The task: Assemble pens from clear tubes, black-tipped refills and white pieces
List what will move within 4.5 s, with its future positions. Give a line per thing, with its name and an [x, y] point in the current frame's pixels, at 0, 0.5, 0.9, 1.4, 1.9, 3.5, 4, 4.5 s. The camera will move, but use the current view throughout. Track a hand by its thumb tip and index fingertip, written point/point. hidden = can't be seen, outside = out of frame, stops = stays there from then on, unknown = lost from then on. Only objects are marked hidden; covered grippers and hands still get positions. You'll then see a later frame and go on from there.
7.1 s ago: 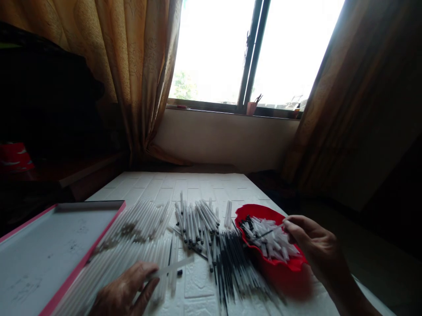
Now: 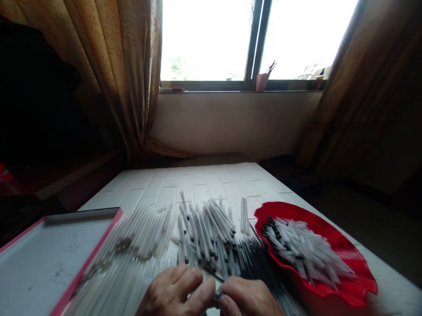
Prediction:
clear pen tube: [216, 297] [212, 291] [214, 292] [211, 291] [209, 290] [202, 285] [206, 290] [207, 294]
right hand: [223, 301]/[224, 313] [227, 293]/[220, 289] [231, 293]/[228, 303] [229, 293]/[223, 292] [226, 293]/[221, 290] [288, 231]/[281, 226] [234, 284]/[223, 279] [234, 277]/[230, 282]

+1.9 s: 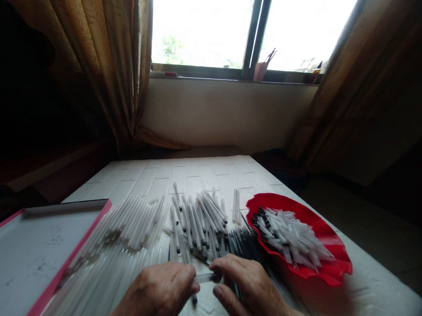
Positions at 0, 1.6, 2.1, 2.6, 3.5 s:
clear pen tube: [200, 279] [192, 275] [196, 280] [197, 283] [191, 287]
left hand: [197, 286]/[192, 293] [193, 287]/[191, 291] [198, 291]/[197, 297] [198, 290]/[196, 297] [187, 254]/[191, 260]
right hand: [216, 282]/[211, 279] [277, 222]/[271, 216] [224, 274]/[213, 269] [225, 266]/[220, 271] [240, 247]/[233, 253]

